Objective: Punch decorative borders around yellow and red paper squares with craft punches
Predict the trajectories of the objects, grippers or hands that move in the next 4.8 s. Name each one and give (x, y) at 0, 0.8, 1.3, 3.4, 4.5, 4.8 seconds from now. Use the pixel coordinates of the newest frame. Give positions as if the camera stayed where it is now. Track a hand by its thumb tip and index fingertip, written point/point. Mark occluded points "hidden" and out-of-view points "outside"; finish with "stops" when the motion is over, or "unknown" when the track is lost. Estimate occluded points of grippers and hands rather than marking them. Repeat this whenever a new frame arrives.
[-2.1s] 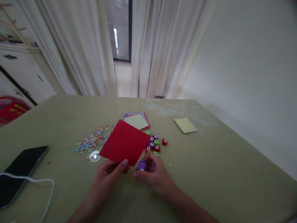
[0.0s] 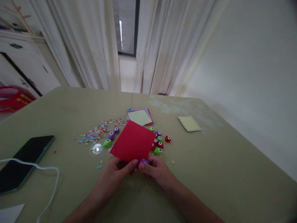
red paper square: (133, 143) (133, 143) (132, 143) hidden (116, 138) (113, 141)
purple craft punch: (144, 163) (145, 162) (144, 163) (136, 155) (145, 146) (145, 146)
purple craft punch: (129, 127) (129, 127) (129, 127) (129, 127) (137, 165) (141, 159)
right hand: (139, 164)/(136, 169) (140, 161)/(138, 170) (139, 164)/(136, 171) (135, 156)/(133, 152) (134, 175)/(133, 158) (138, 166)/(136, 152)

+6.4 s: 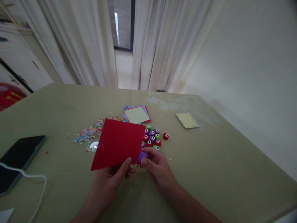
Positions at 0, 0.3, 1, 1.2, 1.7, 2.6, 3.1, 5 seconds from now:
red paper square: (119, 143) (123, 144) (123, 144) (124, 144) (125, 144) (125, 145) (125, 145) (62, 136)
purple craft punch: (142, 157) (142, 157) (141, 159) (140, 160) (140, 160) (140, 160) (140, 159) (139, 151)
left hand: (132, 158)/(129, 170) (133, 160)/(132, 166) (134, 161)/(132, 167) (134, 161)/(133, 168) (136, 162)/(135, 166) (136, 162)/(134, 163) (136, 162)/(134, 164) (91, 141)/(92, 160)
right hand: (141, 161)/(140, 152) (141, 159)/(139, 154) (140, 157)/(138, 155) (139, 158)/(138, 156) (138, 157)/(138, 157) (137, 159)/(137, 158) (137, 159)/(137, 159) (142, 154)/(136, 149)

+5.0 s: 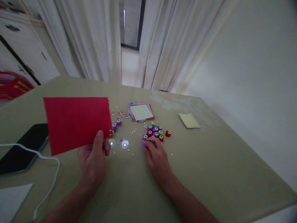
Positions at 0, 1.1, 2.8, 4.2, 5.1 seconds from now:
red paper square: (79, 123) (112, 143) (129, 141) stops
green craft punch: (112, 133) (144, 149) (146, 144) (144, 146) (145, 147)
left hand: (102, 131)/(103, 147) (127, 146)/(127, 162) (134, 157)/(133, 154) (139, 152)/(139, 155) (140, 153)/(140, 156)
right hand: (146, 148)/(141, 142) (139, 148)/(137, 146) (141, 150)/(144, 143) (141, 147)/(142, 148) (140, 149)/(143, 149)

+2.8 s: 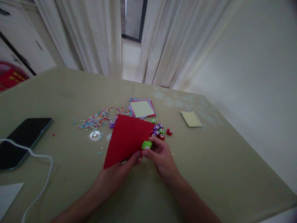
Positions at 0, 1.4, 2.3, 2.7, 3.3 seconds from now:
red paper square: (128, 139) (127, 137) (127, 137) (127, 137) (120, 135)
green craft punch: (147, 146) (144, 147) (145, 148) (146, 148) (151, 141)
left hand: (132, 157)/(132, 153) (139, 152)/(138, 155) (139, 152)/(139, 155) (140, 151)/(138, 154) (136, 148)/(133, 155)
right hand: (141, 151)/(144, 143) (140, 147)/(142, 147) (140, 148)/(142, 148) (139, 150)/(142, 149) (148, 140)/(147, 138)

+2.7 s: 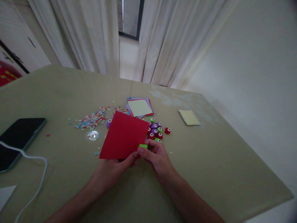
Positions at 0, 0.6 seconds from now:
red paper square: (124, 136) (118, 134)
green craft punch: (143, 147) (148, 140)
right hand: (137, 149)/(140, 148) (146, 139)/(145, 137)

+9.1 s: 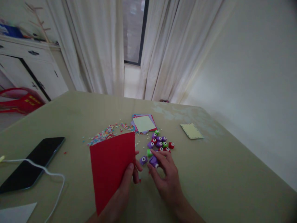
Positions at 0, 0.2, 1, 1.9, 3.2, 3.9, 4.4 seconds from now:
red paper square: (113, 166) (122, 169) (126, 161) (128, 156) (131, 161) (134, 162) (135, 162)
purple craft punch: (154, 162) (153, 164) (154, 163) (153, 164) (153, 166) (151, 169) (152, 170)
left hand: (135, 159)/(139, 162) (140, 162)/(141, 177) (141, 168)/(138, 184) (143, 166)/(141, 183) (145, 176)/(145, 180) (145, 176)/(145, 174) (147, 178)/(148, 173)
right hand: (150, 163)/(150, 150) (146, 172)/(149, 159) (153, 167)/(152, 158) (153, 167)/(151, 159) (150, 170)/(147, 164) (149, 170)/(146, 170) (147, 173)/(145, 169)

